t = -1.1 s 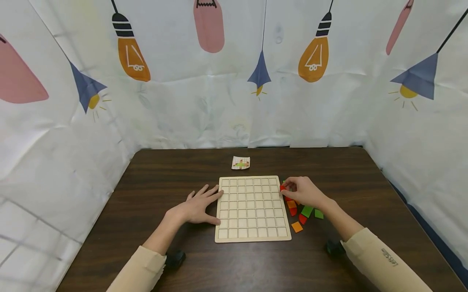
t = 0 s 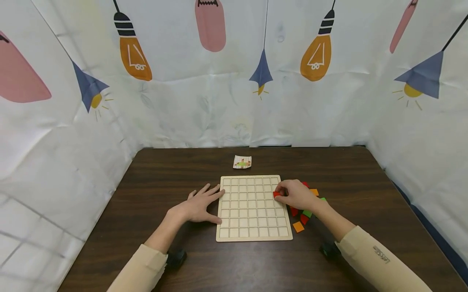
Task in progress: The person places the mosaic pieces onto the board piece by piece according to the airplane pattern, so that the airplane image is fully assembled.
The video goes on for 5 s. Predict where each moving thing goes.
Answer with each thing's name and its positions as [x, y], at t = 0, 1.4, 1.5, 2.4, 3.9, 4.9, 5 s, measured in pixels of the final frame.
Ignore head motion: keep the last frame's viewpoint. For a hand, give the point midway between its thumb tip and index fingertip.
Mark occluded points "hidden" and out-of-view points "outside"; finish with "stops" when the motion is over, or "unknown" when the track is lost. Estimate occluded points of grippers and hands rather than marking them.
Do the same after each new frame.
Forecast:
orange square tile: [314, 192] hidden hidden [314, 192] [311, 181] [284, 192] [283, 193]
right hand: [269, 199] [272, 198] [273, 196] [309, 189] [309, 185] [280, 195] [279, 195]

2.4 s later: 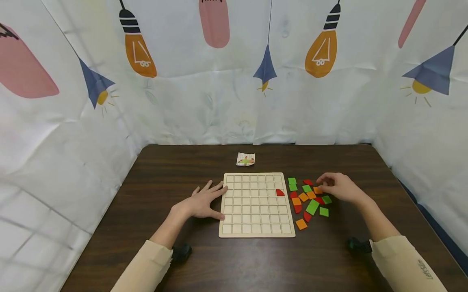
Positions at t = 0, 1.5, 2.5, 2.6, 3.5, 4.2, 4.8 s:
orange square tile: [318, 190] [315, 179] [287, 189] [286, 191] [282, 194] stops
right hand: [312, 187] [312, 182] [283, 192] [282, 193] [278, 197] [285, 190] [302, 183]

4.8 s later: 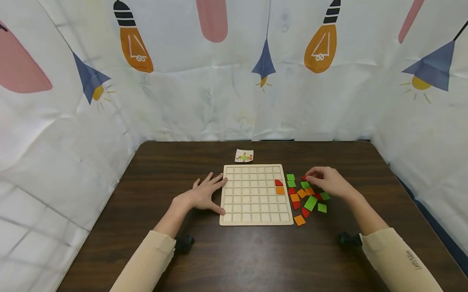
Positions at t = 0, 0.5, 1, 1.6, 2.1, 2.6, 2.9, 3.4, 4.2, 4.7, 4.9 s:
red quarter-circle tile: [304, 178] [306, 178] [305, 178] [307, 177] [309, 177] [309, 177] [309, 177] [310, 175] [297, 182] [288, 188] [286, 191]
right hand: [301, 180] [307, 180] [303, 179] [304, 177] [304, 177] [302, 180] [301, 180] [303, 178] [289, 185] [280, 193] [278, 196]

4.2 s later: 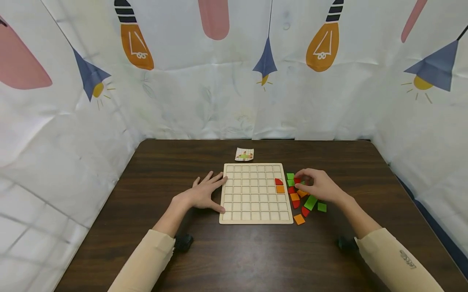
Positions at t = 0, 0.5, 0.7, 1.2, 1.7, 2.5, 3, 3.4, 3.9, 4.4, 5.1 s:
red quarter-circle tile: [297, 181] [288, 187] [286, 191] [283, 196] stops
orange square tile: [302, 193] hidden hidden hidden hidden hidden [301, 192] [300, 191] [300, 191] [296, 186] [283, 187]
right hand: [289, 184] [280, 192] [278, 195] [275, 201] [276, 199] [286, 189] [296, 191] [295, 193] [295, 193] [291, 190] [278, 190]

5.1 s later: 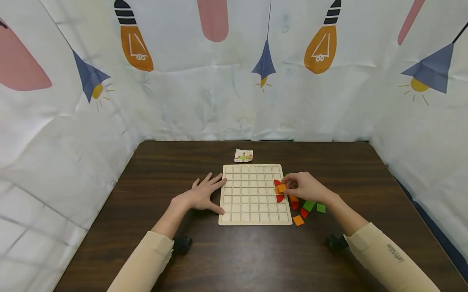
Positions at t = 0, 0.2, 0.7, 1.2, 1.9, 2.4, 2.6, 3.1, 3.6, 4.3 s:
orange square tile: [282, 188] [279, 188] [276, 189] [272, 190] stops
right hand: [277, 191] [274, 191] [268, 191] [265, 192] [263, 192] [265, 193] [269, 191] [286, 190] [294, 192] [294, 196]

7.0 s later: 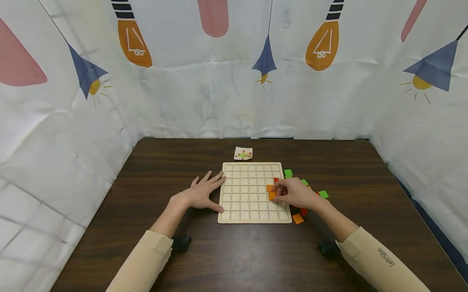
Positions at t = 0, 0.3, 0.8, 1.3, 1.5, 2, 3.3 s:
right hand: [266, 199] [266, 200] [268, 197] [279, 192] [282, 186] [286, 175] [289, 170]

